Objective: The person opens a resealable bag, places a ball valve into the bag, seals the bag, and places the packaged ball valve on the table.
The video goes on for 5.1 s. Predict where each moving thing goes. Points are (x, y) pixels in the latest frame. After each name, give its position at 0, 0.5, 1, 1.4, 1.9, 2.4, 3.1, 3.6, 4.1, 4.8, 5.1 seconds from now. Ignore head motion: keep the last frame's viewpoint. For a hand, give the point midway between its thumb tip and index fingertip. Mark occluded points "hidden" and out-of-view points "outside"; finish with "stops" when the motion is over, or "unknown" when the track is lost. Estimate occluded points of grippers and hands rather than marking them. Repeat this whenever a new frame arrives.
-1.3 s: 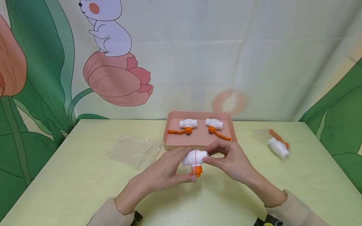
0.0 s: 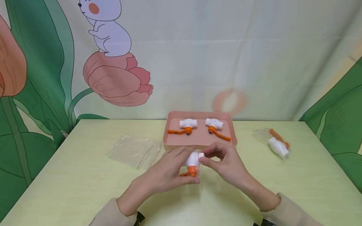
white ball valve with orange handle: (192, 163) (195, 159) (196, 161) (195, 160) (196, 159) (198, 160) (198, 160) (201, 168) (200, 165) (202, 163) (203, 162)
clear resealable bag with red zip line: (186, 166) (189, 163) (191, 164) (193, 164) (193, 164) (196, 163) (198, 164) (200, 172) (201, 167) (203, 166) (203, 164)
left hand: (194, 158) (190, 157) (194, 159) (195, 157) (195, 156) (196, 155) (195, 155) (197, 149) (192, 146) stops
right hand: (195, 152) (199, 149) (199, 150) (199, 147) (196, 151) (199, 148) (200, 145) (201, 146) (200, 147) (203, 147) (204, 147)

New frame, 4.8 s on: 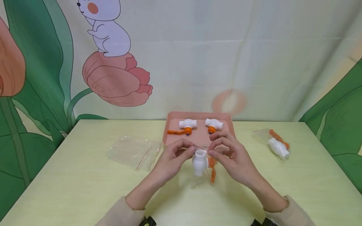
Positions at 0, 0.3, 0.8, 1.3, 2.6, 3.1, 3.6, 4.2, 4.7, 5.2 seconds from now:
white ball valve with orange handle: (202, 164) (202, 163) (200, 165) (198, 162) (197, 162) (201, 164) (199, 166) (203, 170) (201, 170) (204, 173)
clear resealable bag with red zip line: (203, 166) (203, 165) (201, 166) (200, 163) (199, 163) (204, 167) (203, 168) (206, 173) (203, 172) (206, 173)
left hand: (190, 145) (190, 144) (188, 143) (184, 139) (185, 139) (189, 142) (189, 145) (194, 148) (195, 151) (197, 153)
right hand: (202, 148) (204, 147) (204, 143) (208, 146) (209, 145) (211, 143) (205, 146) (205, 149) (201, 152) (201, 154)

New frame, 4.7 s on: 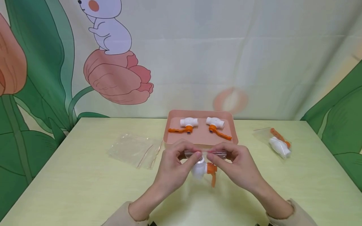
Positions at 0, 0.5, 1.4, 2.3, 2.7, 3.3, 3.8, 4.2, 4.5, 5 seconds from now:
white ball valve with orange handle: (202, 169) (205, 171) (203, 169) (201, 170) (199, 163) (201, 153) (207, 157) (208, 158) (209, 160) (220, 163)
clear resealable bag with red zip line: (204, 170) (207, 171) (204, 171) (203, 172) (203, 168) (205, 151) (209, 153) (209, 155) (210, 156) (220, 160)
left hand: (195, 149) (198, 151) (196, 152) (192, 149) (186, 144) (183, 142) (187, 146) (188, 147) (190, 147) (194, 153)
right hand: (202, 150) (202, 152) (201, 153) (204, 152) (210, 143) (197, 151) (199, 152) (201, 154) (203, 156) (211, 158)

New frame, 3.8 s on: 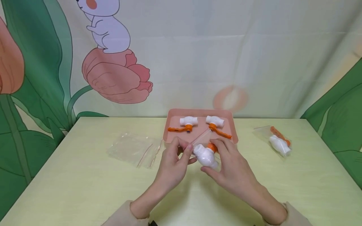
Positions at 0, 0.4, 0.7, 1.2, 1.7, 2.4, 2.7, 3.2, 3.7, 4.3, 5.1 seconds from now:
white ball valve with orange handle: (207, 156) (208, 157) (209, 159) (220, 162) (240, 162) (260, 157) (263, 156) (265, 152) (266, 147) (269, 148) (269, 148)
clear resealable bag with red zip line: (209, 153) (208, 154) (210, 156) (221, 160) (239, 160) (260, 155) (262, 154) (264, 150) (266, 147) (271, 150) (271, 150)
clear resealable bag with red zip line: (131, 149) (131, 149) (131, 149) (131, 149) (131, 149) (131, 149) (131, 149) (131, 149) (131, 149) (131, 149) (135, 156)
left hand: (187, 145) (188, 146) (190, 147) (194, 152) (189, 158) (178, 157) (175, 158) (170, 155) (161, 150) (151, 150) (149, 156)
right hand: (199, 151) (201, 153) (203, 155) (211, 157) (229, 157) (249, 154) (252, 152) (253, 148) (254, 144) (247, 143) (233, 150)

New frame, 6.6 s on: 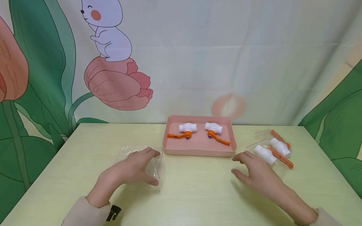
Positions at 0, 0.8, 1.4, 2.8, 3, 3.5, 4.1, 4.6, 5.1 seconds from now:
clear resealable bag with red zip line: (143, 165) (170, 174) (183, 180) (188, 179) (188, 178) (189, 178) (190, 176) (184, 171) (184, 172)
left hand: (158, 161) (185, 168) (195, 174) (187, 171) (187, 170) (188, 171) (183, 168) (178, 167) (179, 168)
right hand: (223, 160) (202, 171) (197, 169) (201, 168) (198, 170) (196, 170) (197, 168) (209, 152) (214, 136)

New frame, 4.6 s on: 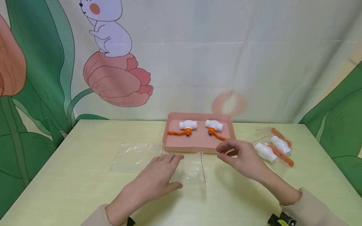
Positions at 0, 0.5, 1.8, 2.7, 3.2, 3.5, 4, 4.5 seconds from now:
clear resealable bag with red zip line: (184, 169) (184, 170) (185, 173) (184, 174) (183, 171) (182, 167) (180, 162) (180, 161)
white ball valve with orange handle: (214, 127) (214, 127) (213, 127) (212, 127) (212, 126) (212, 129) (215, 142) (213, 154)
left hand: (179, 165) (179, 165) (181, 167) (179, 167) (178, 165) (178, 162) (178, 156) (179, 155)
right hand: (209, 150) (214, 134) (210, 127) (208, 124) (209, 123) (210, 127) (213, 138) (213, 147)

